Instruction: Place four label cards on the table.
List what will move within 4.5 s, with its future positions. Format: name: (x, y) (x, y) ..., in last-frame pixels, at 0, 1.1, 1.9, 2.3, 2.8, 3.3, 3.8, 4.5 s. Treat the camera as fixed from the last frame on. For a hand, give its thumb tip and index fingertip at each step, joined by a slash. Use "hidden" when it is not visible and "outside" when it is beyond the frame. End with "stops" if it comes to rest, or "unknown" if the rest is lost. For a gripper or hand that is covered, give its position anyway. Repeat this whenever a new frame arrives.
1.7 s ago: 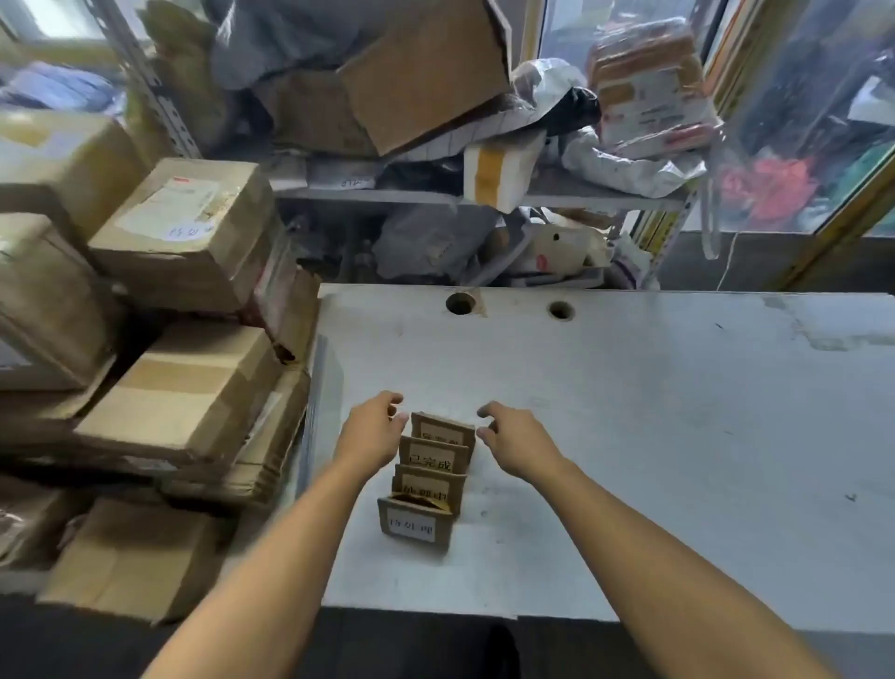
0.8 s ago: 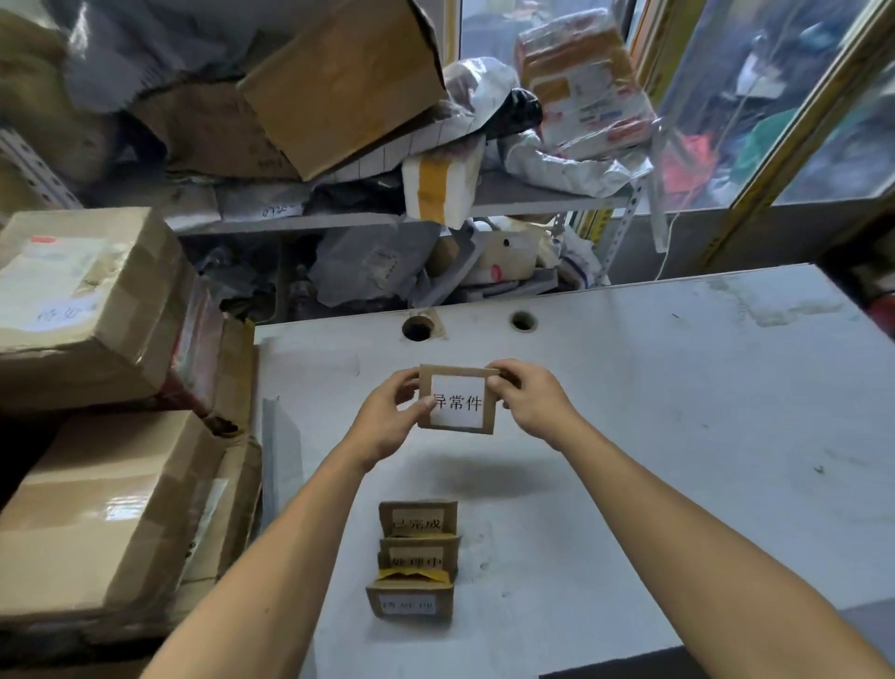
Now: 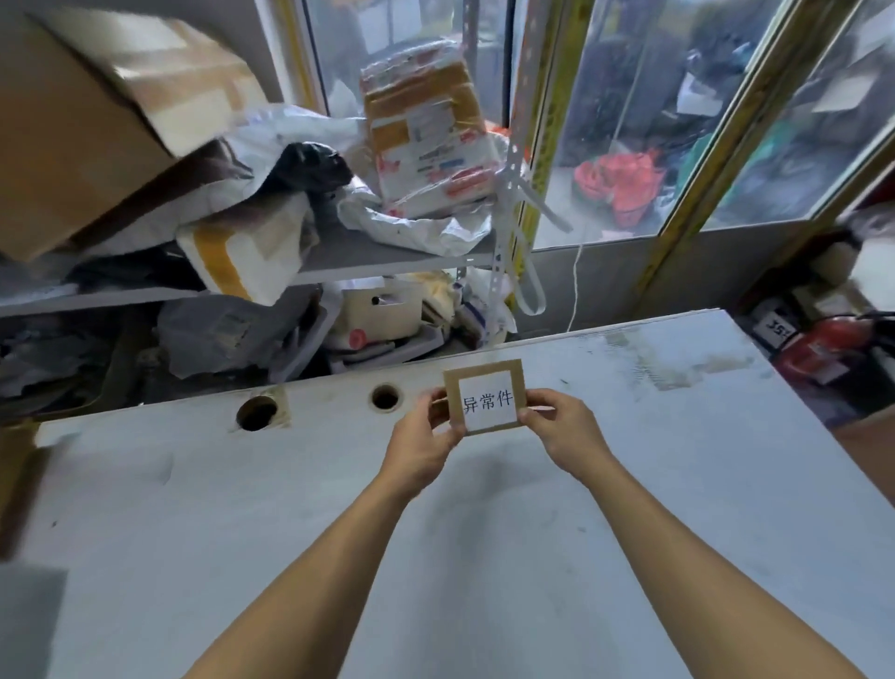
cardboard label card 异常件: (487, 398) (534, 372) stops
cardboard label card 已完成: outside outside outside outside (216, 660) (305, 506) (431, 422) (437, 389)
left hand: (466, 426)/(452, 392) (511, 392)/(509, 368) (319, 471)/(302, 429) (117, 635)/(129, 598) outside/(142, 641) (238, 544)/(237, 551) (392, 445)/(396, 445) (407, 405)/(405, 409)
right hand: (521, 410)/(513, 400) (559, 379)/(555, 372) (358, 467)/(363, 438) (159, 672)/(175, 624) (221, 656)/(223, 649) (335, 498)/(336, 474) (464, 436)/(463, 430) (471, 393)/(468, 395)

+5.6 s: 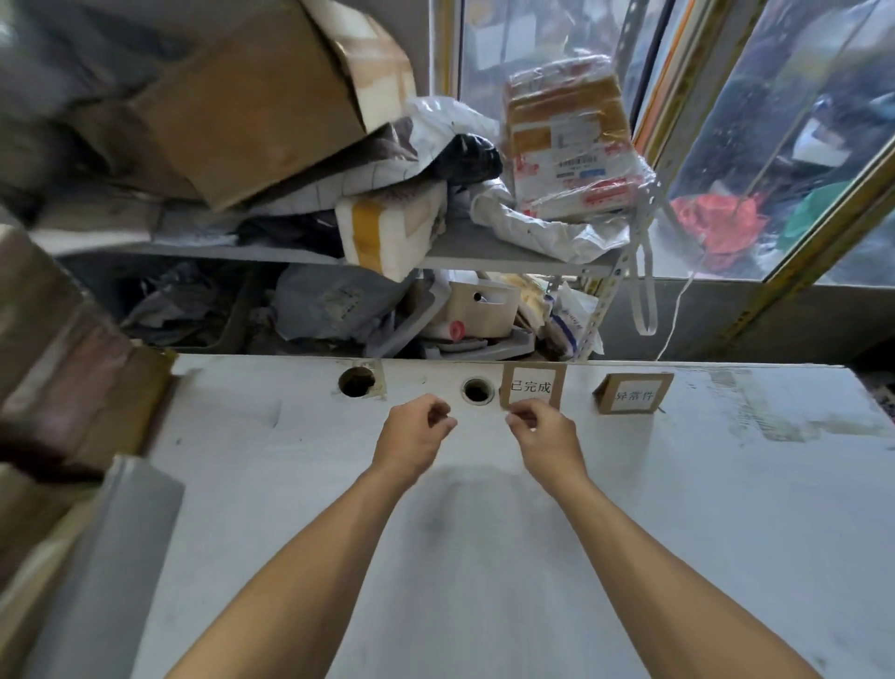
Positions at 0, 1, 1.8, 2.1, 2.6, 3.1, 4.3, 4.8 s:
cardboard label card 处理中: hidden outside (371, 451) (412, 420) (411, 391) (414, 385) stops
left hand: (451, 416)/(446, 410) (192, 649)/(207, 618) (328, 477)/(326, 478) (371, 435)/(372, 438) (379, 394)/(379, 393) (381, 390)/(381, 388) (230, 557)/(232, 544) (181, 632)/(192, 621)
right hand: (511, 415)/(510, 409) (278, 678)/(278, 665) (423, 466)/(433, 441) (446, 436)/(447, 421) (443, 400)/(442, 400) (446, 395)/(445, 396) (262, 599)/(267, 586) outside

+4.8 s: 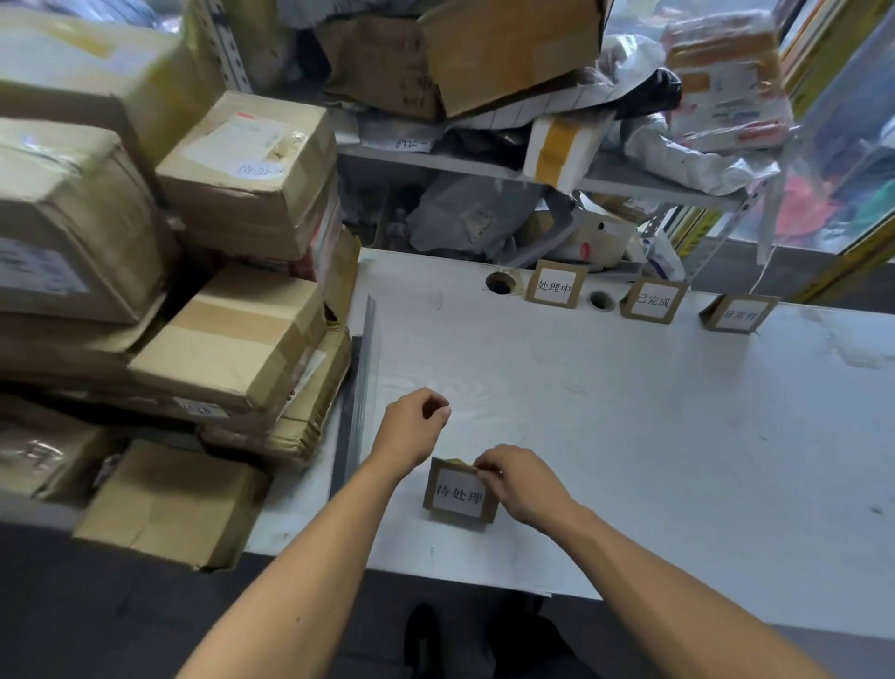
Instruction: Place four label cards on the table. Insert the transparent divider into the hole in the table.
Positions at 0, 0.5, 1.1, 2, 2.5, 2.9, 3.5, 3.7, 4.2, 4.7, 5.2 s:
cardboard label card 待处理: (461, 493) (477, 356) (462, 282) (459, 273) stops
transparent divider with dark base strip: hidden hidden hidden hidden hidden (355, 409) (345, 416) (341, 416) (402, 318) (500, 355) (511, 344)
left hand: (445, 406)/(446, 404) (444, 364)/(447, 358) (437, 286)/(438, 284) (429, 285)/(424, 277) (424, 320)/(424, 309) (368, 407)/(344, 380) (331, 405)/(342, 375) (322, 385)/(337, 345) (393, 307)/(394, 271) (517, 344)/(513, 322) (532, 339)/(527, 316)
right hand: (480, 469)/(474, 467) (508, 324)/(504, 315) (491, 289)/(488, 288) (491, 292)/(487, 288) (443, 352)/(437, 344) (383, 412)/(380, 394) (374, 419)/(361, 408) (367, 419)/(362, 408) (438, 326)/(423, 335) (508, 318)/(515, 298) (522, 310)/(523, 297)

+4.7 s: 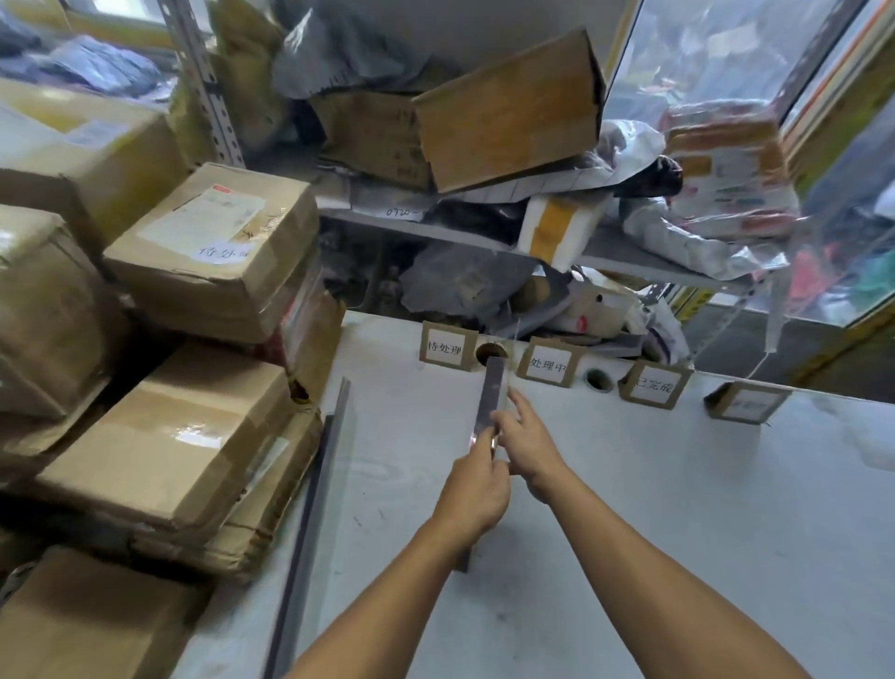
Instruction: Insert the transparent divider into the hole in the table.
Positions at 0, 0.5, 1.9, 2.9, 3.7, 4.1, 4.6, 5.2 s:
transparent divider with dark base strip: (482, 455) (498, 435) (489, 440) (504, 437) (507, 439) (495, 440) stops
transparent divider with dark base strip: hidden hidden hidden hidden hidden hidden (310, 534) (336, 543)
left hand: (501, 448)/(499, 419) (520, 435)/(515, 406) (515, 470)/(505, 430) (536, 467)/(526, 429) (548, 459)/(520, 428) (491, 436)/(469, 403) (324, 545)/(303, 500) (333, 532)/(337, 497)
right hand: (493, 413)/(503, 386) (511, 397)/(513, 379) (504, 419)/(511, 389) (525, 417)/(526, 394) (527, 408)/(546, 397) (482, 396)/(500, 363) (339, 522)/(348, 489) (357, 523)/(364, 508)

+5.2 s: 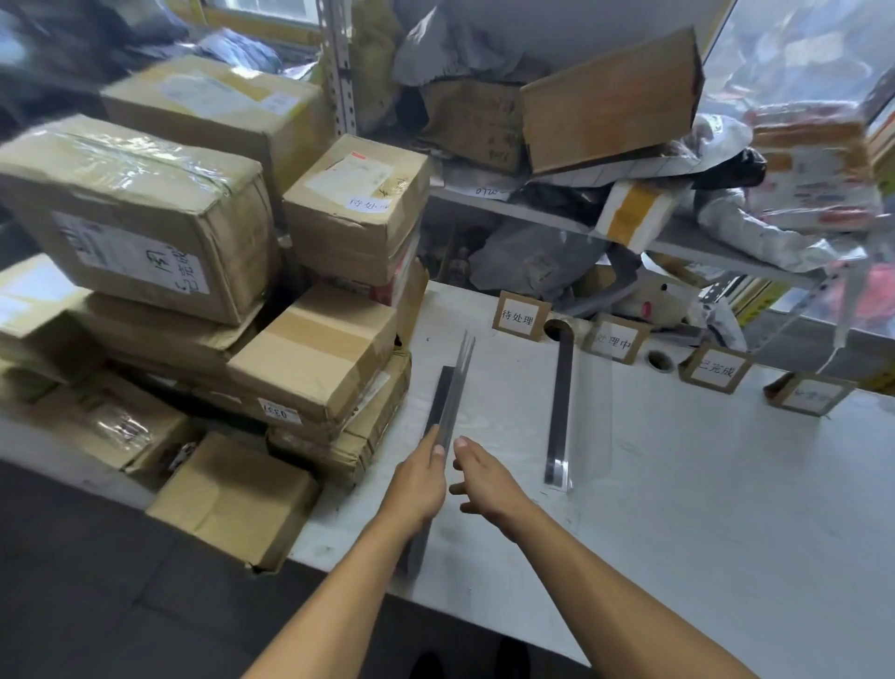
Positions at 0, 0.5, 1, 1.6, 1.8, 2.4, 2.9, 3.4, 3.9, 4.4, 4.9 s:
transparent divider with dark base strip: (443, 448) (465, 373) (555, 437) (558, 498) stops
transparent divider with dark base strip: hidden hidden hidden hidden hidden hidden (442, 453) (442, 448) (440, 435) (455, 380) (623, 346)
left hand: (437, 443)/(436, 420) (487, 366)/(478, 332) (581, 435)/(570, 392) (597, 495)/(583, 453) (611, 501)/(588, 456) (626, 501)/(588, 454) (584, 430)/(551, 393) (466, 435)/(441, 404) (434, 421)/(436, 389) (463, 360)/(461, 321) (640, 340)/(635, 302)
right hand: (458, 437)/(455, 434) (506, 390)/(506, 384) (603, 369)/(625, 367) (590, 427)/(609, 419) (586, 431)/(599, 423) (592, 438)/(606, 434) (576, 382)/(594, 363) (457, 410)/(474, 397) (453, 407)/(454, 405) (481, 386)/(477, 392) (653, 285)/(633, 279)

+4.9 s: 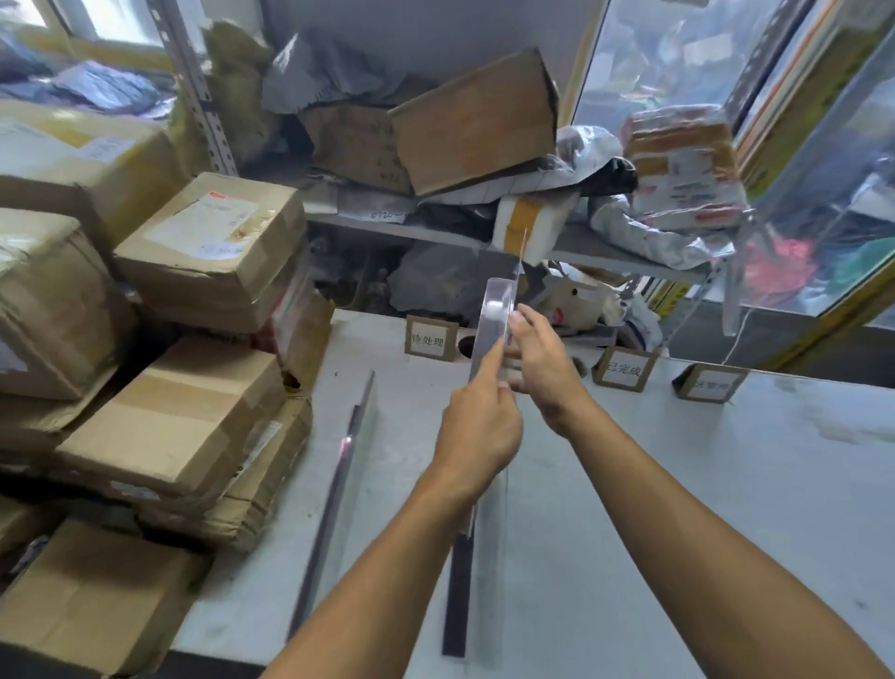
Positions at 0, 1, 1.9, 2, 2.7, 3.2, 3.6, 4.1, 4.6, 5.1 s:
transparent divider with dark base strip: (488, 378) (599, 441) (598, 441) (598, 441) (586, 446) stops
transparent divider with dark base strip: hidden (342, 482) (342, 482) (342, 482) (342, 482) (342, 482) (346, 505) (335, 485) (453, 392) (591, 529)
left hand: (504, 370)/(499, 329) (624, 432)/(618, 402) (644, 429)/(614, 403) (644, 426)/(612, 400) (584, 398)/(559, 366) (391, 426)/(380, 395) (345, 509)/(352, 486) (315, 489)/(318, 443) (470, 421)/(468, 369) (648, 520)/(631, 469)
right hand: (511, 312)/(502, 303) (619, 391)/(610, 373) (616, 382)/(615, 382) (619, 383)/(617, 382) (586, 358)/(596, 336) (401, 420)/(416, 393) (328, 484)/(346, 465) (335, 482)/(335, 477) (479, 353)/(476, 331) (632, 478)/(619, 492)

